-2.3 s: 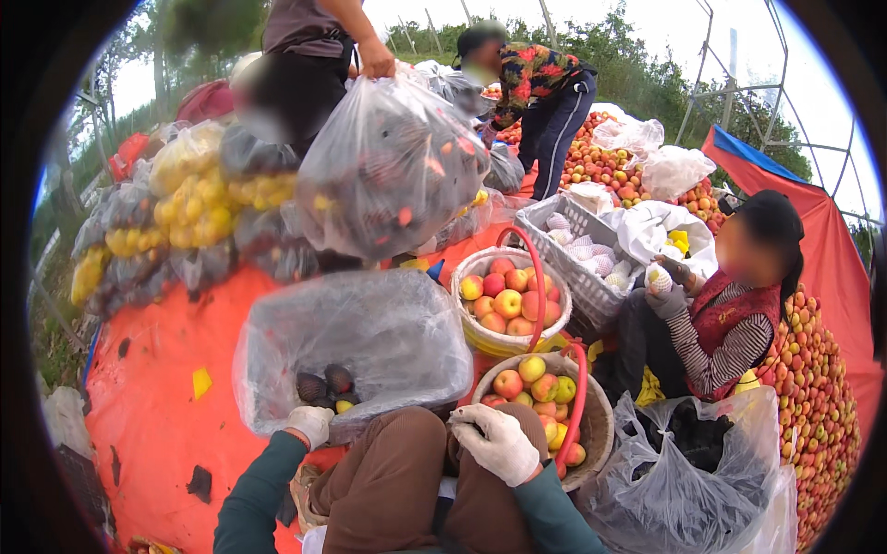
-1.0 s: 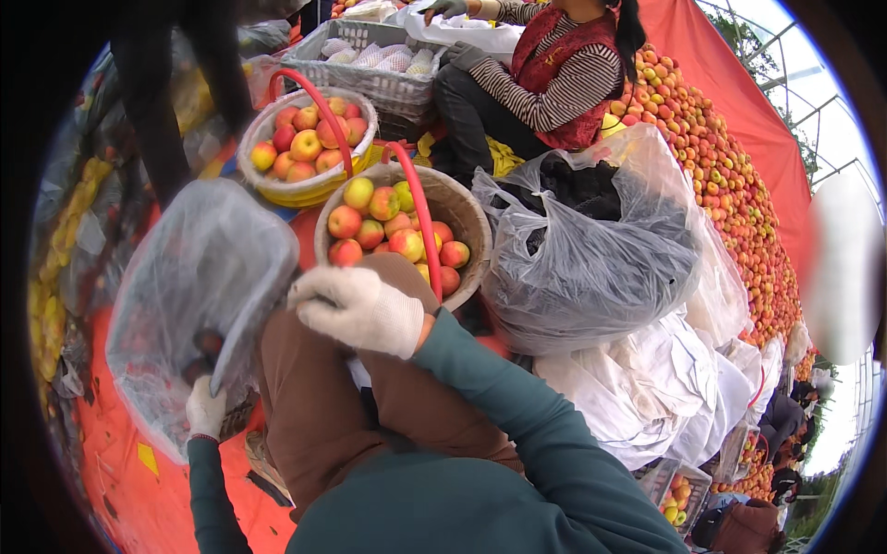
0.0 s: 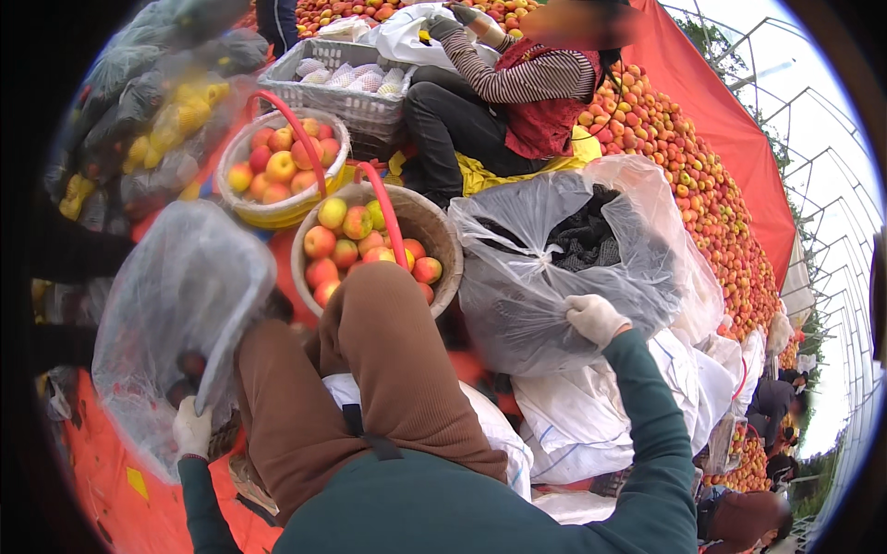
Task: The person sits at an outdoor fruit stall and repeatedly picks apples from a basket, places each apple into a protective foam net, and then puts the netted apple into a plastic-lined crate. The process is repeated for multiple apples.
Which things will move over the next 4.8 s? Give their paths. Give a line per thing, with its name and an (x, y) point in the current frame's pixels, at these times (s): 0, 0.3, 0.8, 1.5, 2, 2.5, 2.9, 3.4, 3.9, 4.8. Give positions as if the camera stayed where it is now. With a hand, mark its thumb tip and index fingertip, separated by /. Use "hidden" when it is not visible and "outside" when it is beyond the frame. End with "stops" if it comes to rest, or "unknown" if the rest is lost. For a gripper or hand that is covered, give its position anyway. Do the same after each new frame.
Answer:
clear plastic bag of black foam nets: (561, 270) (612, 334) (567, 374) (593, 312) (555, 285) (547, 281) (551, 274) stops
black foam net: hidden hidden hidden hidden hidden hidden hidden (553, 242) (426, 309) (367, 358)
left hand: (208, 409)/(199, 402) (204, 406)/(196, 402) (201, 386)/(191, 362) (538, 465)/(575, 428) (509, 449)/(521, 437) (488, 413)/(504, 394) (485, 413)/(496, 404) (482, 399)/(493, 390) (397, 336)/(396, 280) (347, 342)/(356, 324)
right hand: (571, 311)/(563, 313) (767, 298)/(760, 282) (671, 331)/(665, 322) (707, 277)/(711, 284) (665, 332)/(655, 326) (650, 282)/(642, 264) (498, 254)/(492, 251) (558, 248)/(560, 236) (452, 306)/(454, 286) (392, 367)/(374, 331)

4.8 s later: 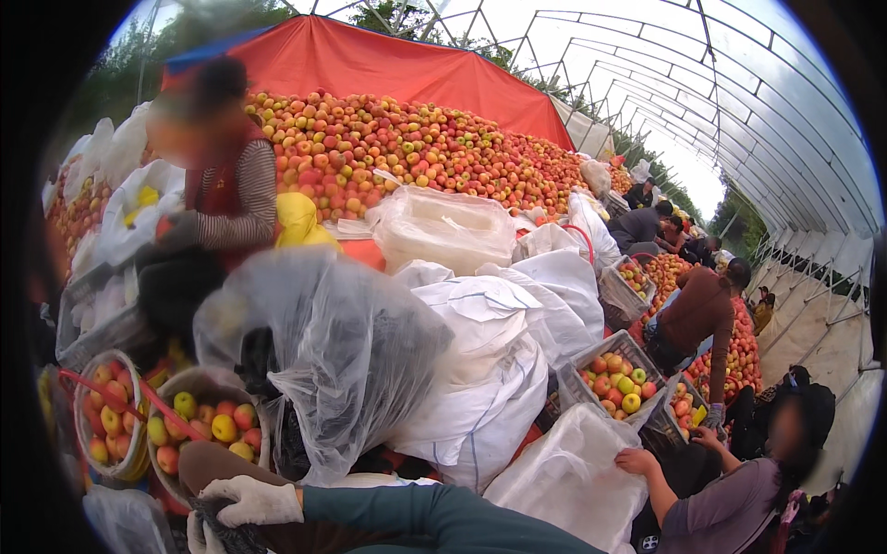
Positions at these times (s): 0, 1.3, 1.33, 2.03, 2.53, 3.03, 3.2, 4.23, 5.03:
black foam net: (222, 524) outside outside outside outside outside outside outside outside
large red apple: (201, 493) (201, 493) (201, 493) (201, 493) (201, 493) (200, 493) (201, 492) outside outside
left hand: (208, 522)/(204, 506) outside outside outside/(204, 553) outside/(201, 551) outside/(201, 548) outside/(202, 548) outside/(175, 553) outside/(183, 548)
right hand: (227, 520)/(204, 504) (190, 548)/(189, 547) (175, 534)/(172, 531) (204, 491)/(212, 478) (202, 489)/(217, 482) (196, 482)/(209, 481) (199, 484)/(211, 483) (195, 551)/(165, 523) (221, 551)/(181, 509)

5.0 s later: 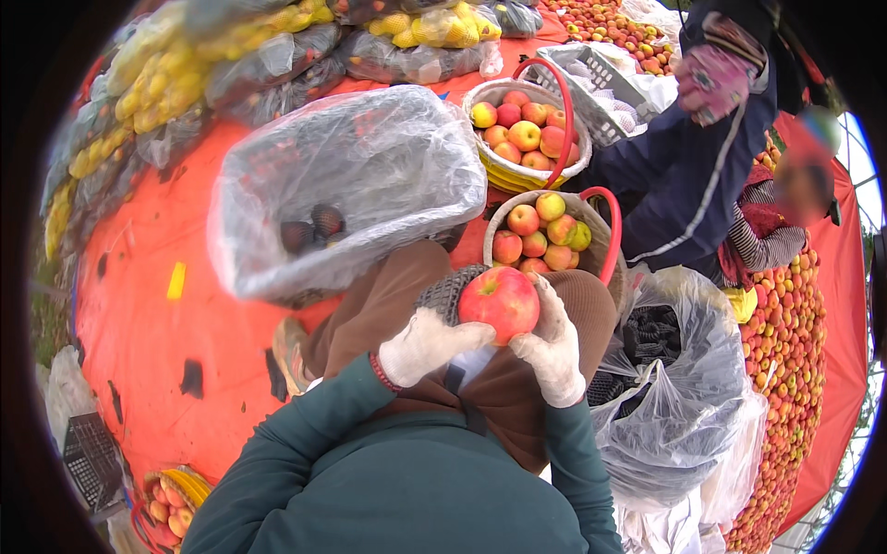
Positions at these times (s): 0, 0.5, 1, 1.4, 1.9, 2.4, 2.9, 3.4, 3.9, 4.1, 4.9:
black foam net: (446, 295) (427, 256) (376, 217) (373, 220) (370, 225) (368, 227) (362, 228) (364, 227) (366, 217) (399, 212) (482, 321)
large red apple: (499, 305) (535, 291) (676, 180) (690, 193) (703, 213) (687, 209) (695, 133) (695, 133) (695, 133) (695, 133) hidden
yellow-red apple: hidden hidden hidden hidden (538, 280) (538, 280) (538, 280) (537, 286) (643, 285) (654, 304) (471, 357)
left hand: (492, 334)/(493, 281) (450, 286)/(442, 235) (401, 238)/(386, 196) (399, 238)/(386, 198) (399, 235)/(387, 195) (397, 237)/(388, 194) (390, 234)/(385, 193) (389, 240)/(383, 197) (394, 234)/(381, 188) (437, 248)/(428, 194) (429, 339)/(490, 321)
right hand: (509, 343)/(532, 277) (558, 303)/(529, 268) (693, 187)/(674, 179) (710, 196)/(695, 193) (719, 215)/(707, 214) (703, 216)/(694, 214) (664, 222)/(656, 223) (527, 302)/(530, 280) (651, 291)/(647, 280) (660, 319)/(656, 284) (473, 354)/(478, 316)

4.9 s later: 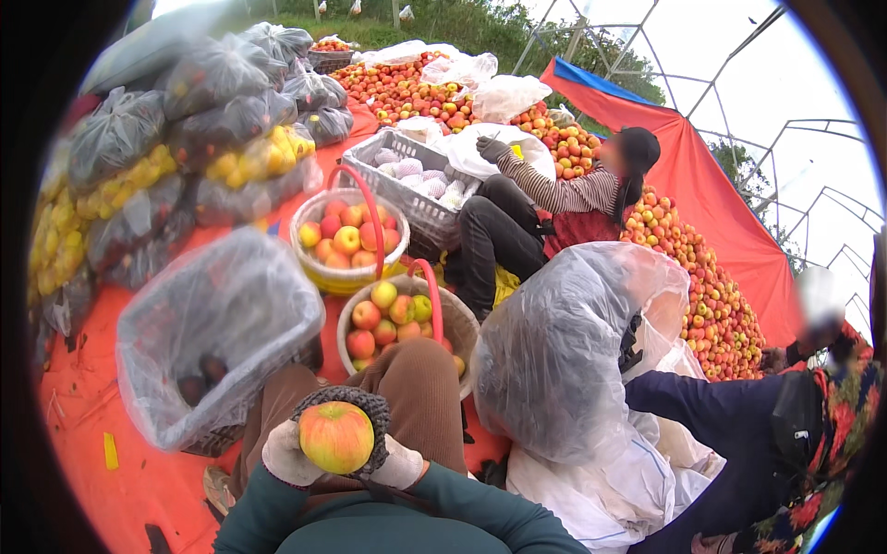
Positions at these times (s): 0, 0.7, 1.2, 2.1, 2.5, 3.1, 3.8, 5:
black foam net: (346, 409) (336, 398) (326, 408) (212, 362) (205, 375) stops
yellow-red apple: (337, 436) (326, 399) (318, 414) (212, 364) (208, 375) stops
left hand: (292, 429)/(336, 403) (323, 415)/(315, 372) (299, 409)/(307, 386) (204, 366)/(197, 349) (346, 444)/(353, 438) (375, 471)/(377, 466) (375, 471)/(376, 468) (351, 406)/(349, 387)
right hand: (344, 435)/(333, 405) (350, 440)/(352, 433) (352, 406)/(349, 393) (389, 360)/(388, 357) (572, 357)/(570, 353) (585, 357)/(585, 353) (561, 331)/(563, 320) (383, 376)/(373, 355)

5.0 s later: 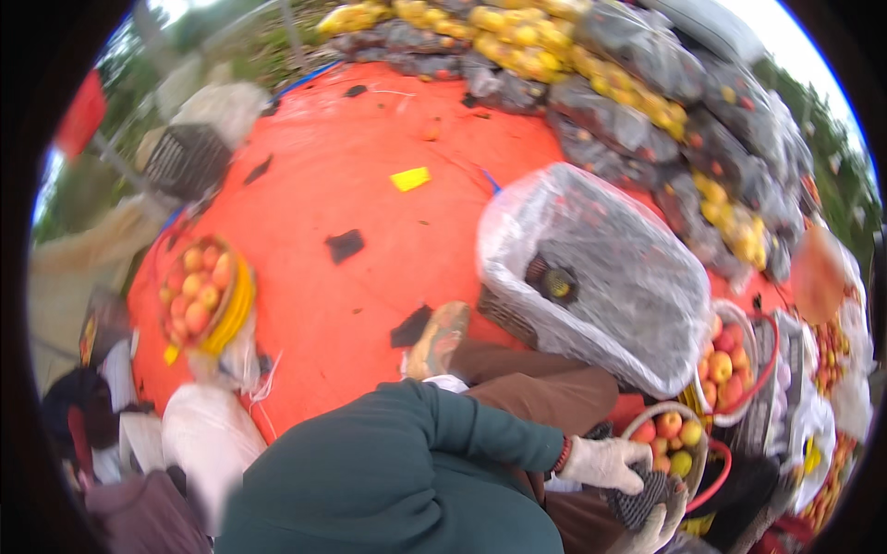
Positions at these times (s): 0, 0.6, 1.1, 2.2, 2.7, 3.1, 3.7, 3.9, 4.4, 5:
black foam net: (638, 499) (634, 453) (630, 506) (604, 473) (602, 462) (600, 490) (614, 450) (613, 462) (614, 467) (603, 450)
left hand: (633, 488)/(644, 474) (620, 442)/(633, 438) (614, 477)/(614, 484) (585, 471)/(600, 462) (608, 448)/(624, 446) (599, 488)/(613, 490) (601, 471)/(620, 461) (612, 461)/(625, 458) (620, 446)/(624, 447) (611, 425)/(610, 433)
right hand: (664, 503)/(675, 483) (651, 440)/(650, 423) (620, 484)/(628, 482) (633, 475)/(629, 468) (620, 463)/(621, 455) (623, 462)/(619, 465) (610, 469)/(614, 463) (622, 474)/(625, 466) (635, 476)/(636, 471) (612, 466)/(616, 459)

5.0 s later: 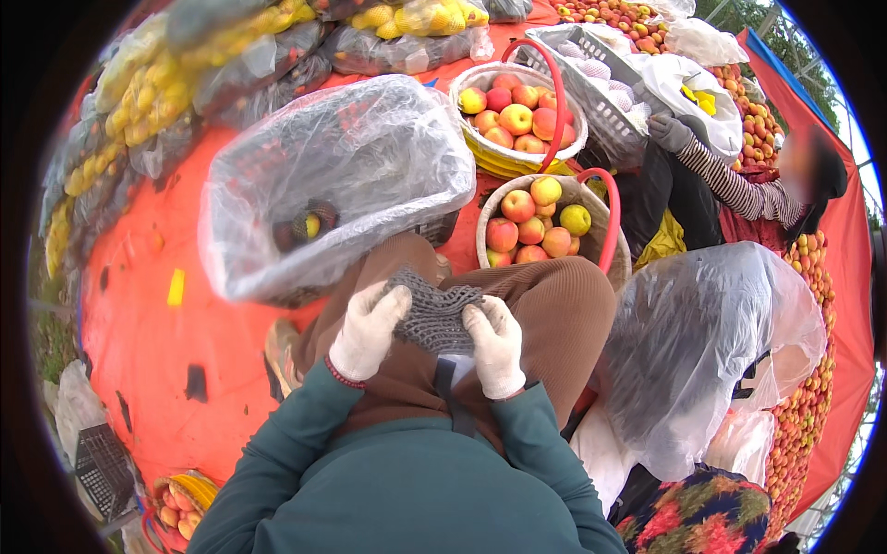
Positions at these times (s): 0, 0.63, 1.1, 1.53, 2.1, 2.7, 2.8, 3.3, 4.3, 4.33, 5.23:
black foam net: (435, 314) (419, 297) (422, 290) (408, 290) (427, 287) (428, 255) (425, 240) (411, 224) (496, 279) (497, 277) (417, 264)
red-orange apple: (517, 206) (517, 206) (517, 206) (517, 206) (517, 206) (532, 211) (537, 204) (436, 267) (432, 289) (436, 287) (412, 266)
left hand: (403, 294)/(418, 296) (389, 272)/(417, 273) (399, 264)/(431, 265) (374, 257)/(410, 263) (405, 279)/(440, 269) (431, 264)/(444, 245) (432, 258)/(435, 232) (438, 269)/(447, 224) (407, 265)/(448, 253) (413, 266)/(448, 250) (390, 242)/(430, 233)
right hand: (469, 312)/(468, 301) (444, 351)/(452, 340) (427, 303)/(436, 284) (422, 324)/(442, 313) (537, 205)/(541, 199) (536, 204)/(540, 200) (545, 194)/(546, 192) (509, 227)/(496, 223) (532, 268)/(536, 260) (533, 265)/(538, 258) (457, 280)/(466, 260)

